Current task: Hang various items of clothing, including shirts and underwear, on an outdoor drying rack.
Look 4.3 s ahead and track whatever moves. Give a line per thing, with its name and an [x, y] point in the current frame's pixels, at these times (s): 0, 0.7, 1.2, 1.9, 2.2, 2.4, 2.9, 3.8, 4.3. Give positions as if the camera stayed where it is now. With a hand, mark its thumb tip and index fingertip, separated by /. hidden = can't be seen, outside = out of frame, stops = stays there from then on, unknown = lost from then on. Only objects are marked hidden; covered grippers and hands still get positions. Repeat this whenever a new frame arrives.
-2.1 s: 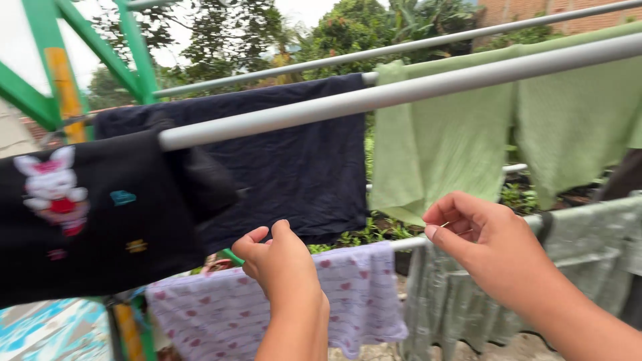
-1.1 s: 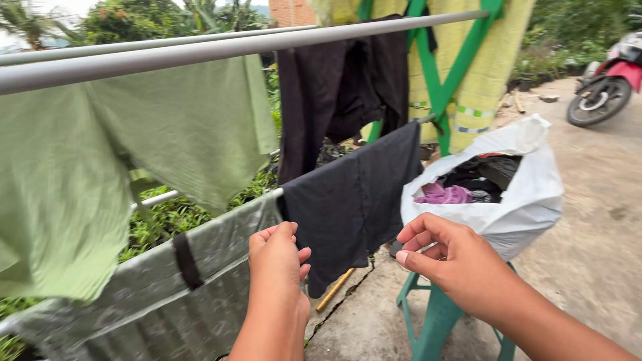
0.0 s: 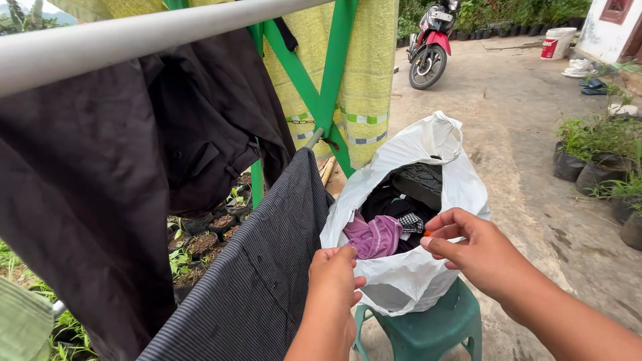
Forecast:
gray boxer briefs with black waistband: [419, 185] [419, 185] [419, 185] [402, 158] [403, 151] [391, 173] [291, 274] outside outside
left hand: [351, 251]/[349, 255] [366, 212]/[364, 218] [370, 214]/[368, 220] [397, 181]/[362, 161] [399, 154]/[363, 144] [374, 155]/[332, 146] [235, 204]/[259, 206] outside unknown
right hand: [422, 238]/[427, 235] [405, 214]/[408, 202] [421, 237]/[426, 215] [402, 106]/[406, 99] [402, 55]/[400, 53] [392, 53]/[384, 56] [347, 159]/[342, 169] outside outside

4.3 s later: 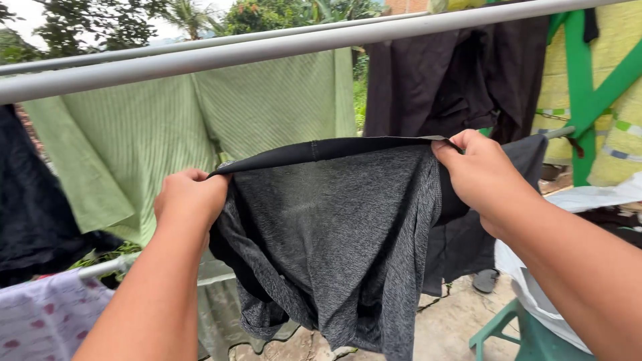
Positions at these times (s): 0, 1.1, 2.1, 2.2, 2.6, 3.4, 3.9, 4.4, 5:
gray boxer briefs with black waistband: [329, 236] [24, 354] outside outside outside outside outside outside outside
left hand: [226, 178]/[214, 188] [51, 284]/[73, 244] outside outside outside outside outside outside outside
right hand: [434, 144]/[438, 155] [61, 249]/[73, 222] [117, 221]/[89, 228] [81, 219]/[54, 231] outside outside outside outside outside

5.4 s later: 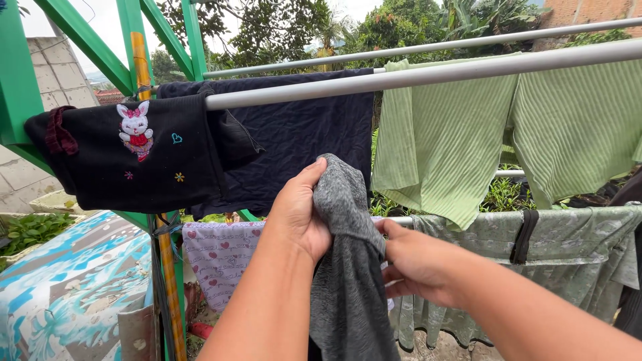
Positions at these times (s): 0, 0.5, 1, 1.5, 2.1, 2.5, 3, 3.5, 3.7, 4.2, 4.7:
gray boxer briefs with black waistband: [346, 261] [365, 268] [387, 221] [382, 243] [369, 261] [377, 262] [366, 265] [362, 262] [350, 259] [377, 283] [366, 276]
left hand: [323, 157]/[338, 164] [319, 176]/[312, 171] [353, 229]/[363, 272] [339, 192]/[335, 186] [338, 172]/[302, 184] [346, 175]/[315, 164] [288, 198]/[271, 171] [346, 165]/[332, 152] [356, 179]/[341, 151] [279, 243]/[273, 219] [249, 242]/[247, 229]
right hand: [367, 242]/[358, 235] [369, 200]/[356, 197] [400, 171]/[403, 144] [415, 163]/[374, 183] [381, 217]/[374, 228] [384, 197]/[360, 214] [443, 194]/[436, 203] [373, 240]/[379, 205] [370, 229]/[385, 229] [399, 192]/[407, 188] [445, 218]/[474, 208]

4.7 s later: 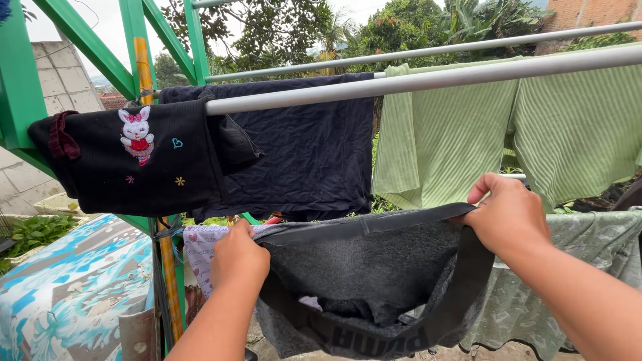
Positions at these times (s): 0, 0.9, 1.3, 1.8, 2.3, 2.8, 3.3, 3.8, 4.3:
gray boxer briefs with black waistband: [369, 279] [372, 259] [380, 267] [379, 229] [422, 170] [448, 164] [410, 157] [379, 155] [388, 136]
left hand: [251, 244]/[250, 231] [209, 241]/[208, 249] [229, 223]/[232, 221] [210, 166]/[212, 171] [269, 144]/[273, 139] [401, 88]/[381, 54] [327, 65]/[327, 64] [279, 72]/[277, 66] [270, 64]/[264, 51]
right hand: [448, 221]/[477, 211] [537, 205]/[529, 203] [556, 185]/[532, 185] [570, 103]/[525, 102] [457, 23]/[443, 22] [397, 61]/[380, 66] [435, 83]/[453, 76] [473, 100]/[483, 68] [434, 49]/[448, 13]

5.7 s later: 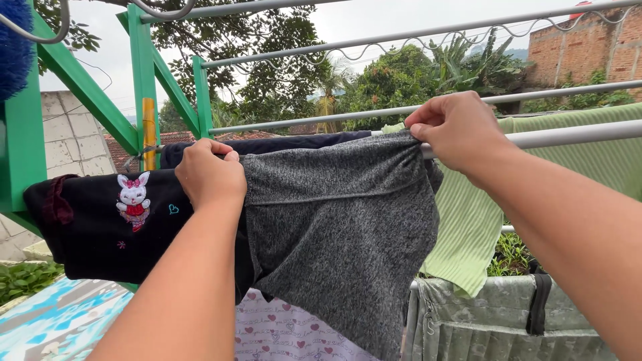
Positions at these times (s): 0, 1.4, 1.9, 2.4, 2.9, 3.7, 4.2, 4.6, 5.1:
gray boxer briefs with black waistband: [336, 226] [345, 241] stops
left hand: [235, 156]/[229, 157] [534, 280]/[496, 264] outside outside outside outside outside outside outside
right hand: [415, 130]/[414, 128] outside outside outside outside outside outside outside outside

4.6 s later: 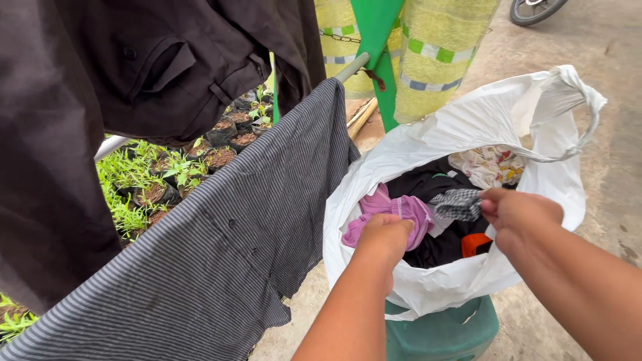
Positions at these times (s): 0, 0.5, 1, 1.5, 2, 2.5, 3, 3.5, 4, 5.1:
black shirt with checkered sleeves: [446, 199] [438, 212] [426, 215] [408, 197] [377, 170] [341, 107] [169, 211] outside hidden hidden
left hand: [412, 226]/[402, 223] [411, 182]/[431, 208] [397, 182]/[409, 178] [381, 135]/[404, 166] [342, 134]/[358, 128] [279, 90]/[284, 87] outside/[45, 81] outside unknown
right hand: [485, 192]/[495, 193] [437, 198]/[447, 196] [453, 179]/[435, 196] [414, 132]/[396, 146] [417, 188]/[428, 171] [383, 53]/[395, 54] [189, 94]/[186, 64] outside unknown

